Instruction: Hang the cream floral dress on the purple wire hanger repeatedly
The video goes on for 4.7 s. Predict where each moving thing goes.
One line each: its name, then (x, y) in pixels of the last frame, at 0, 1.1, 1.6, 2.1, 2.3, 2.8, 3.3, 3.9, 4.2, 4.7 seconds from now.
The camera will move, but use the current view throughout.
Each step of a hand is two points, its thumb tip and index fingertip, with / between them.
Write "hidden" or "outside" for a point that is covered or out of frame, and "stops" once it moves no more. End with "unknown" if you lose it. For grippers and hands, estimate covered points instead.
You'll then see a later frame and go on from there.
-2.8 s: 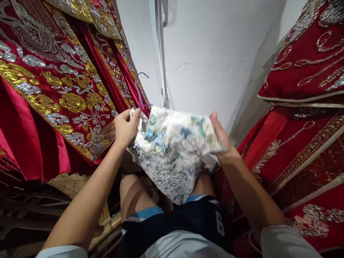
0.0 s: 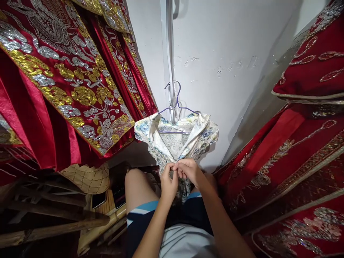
cream floral dress: (176, 147) (175, 150) (173, 151) (178, 151) (181, 147) (187, 150) (175, 185) (172, 166) (169, 162) (174, 158)
left hand: (176, 169)/(177, 169) (169, 142)/(168, 133) (149, 108)/(150, 110) (146, 149)/(147, 153) (152, 152)/(153, 153) (168, 160)/(166, 167) (178, 159)/(178, 151) (143, 164)/(140, 167) (140, 144)/(139, 148) (152, 130)/(147, 133)
right hand: (176, 164)/(174, 170) (180, 123)/(177, 129) (178, 148)/(176, 153) (189, 152)/(186, 157) (186, 154)/(182, 152) (177, 167)/(174, 149) (175, 165)/(173, 165) (181, 129)/(178, 128) (189, 132)/(198, 137) (194, 132)/(204, 138)

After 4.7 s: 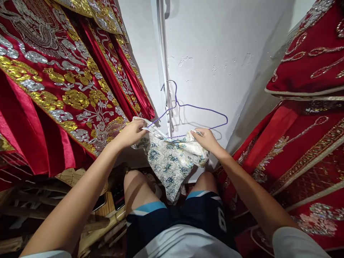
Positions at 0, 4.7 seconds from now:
cream floral dress: (171, 159) (164, 157)
left hand: (148, 131)/(144, 134) (159, 176)/(160, 168)
right hand: (191, 132)/(200, 138) (171, 171)/(182, 179)

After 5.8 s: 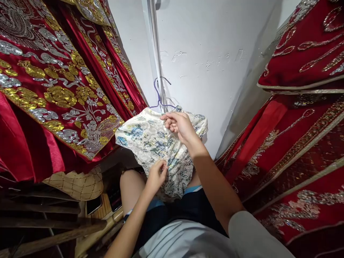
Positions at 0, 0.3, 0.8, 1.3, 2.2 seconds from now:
cream floral dress: (164, 149) (166, 153) (160, 149) (176, 153) (172, 170)
left hand: (169, 166)/(168, 170) (159, 128)/(160, 121) (109, 125)/(111, 128) (156, 155)/(157, 158) (163, 169)/(165, 173)
right hand: (166, 113)/(162, 119) (163, 119)/(163, 128) (167, 150)/(170, 157) (184, 173)/(188, 181) (175, 142)/(174, 141)

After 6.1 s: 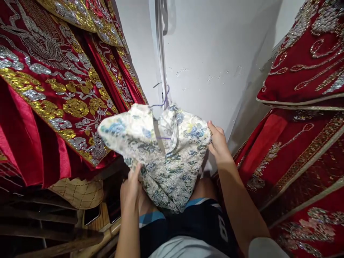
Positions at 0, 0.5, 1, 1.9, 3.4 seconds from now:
cream floral dress: (161, 154) (166, 162) (163, 162) (172, 160) (171, 176)
purple wire hanger: (161, 116) (166, 126) stops
left hand: (139, 162)/(140, 158) (163, 179)/(158, 172) (154, 177)/(139, 172) (169, 153)/(169, 146) (144, 158)/(149, 163)
right hand: (208, 121)/(205, 128) (213, 153)/(211, 152) (171, 172)/(173, 183) (174, 128)/(172, 136) (175, 170)/(180, 182)

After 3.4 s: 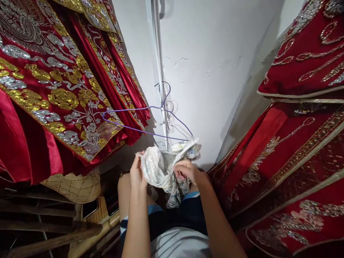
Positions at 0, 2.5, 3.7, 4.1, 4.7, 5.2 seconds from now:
cream floral dress: (168, 171) hidden (172, 181) (144, 151) (152, 157) (158, 155)
purple wire hanger: (153, 123) (153, 123) hidden hidden (166, 119) (166, 119)

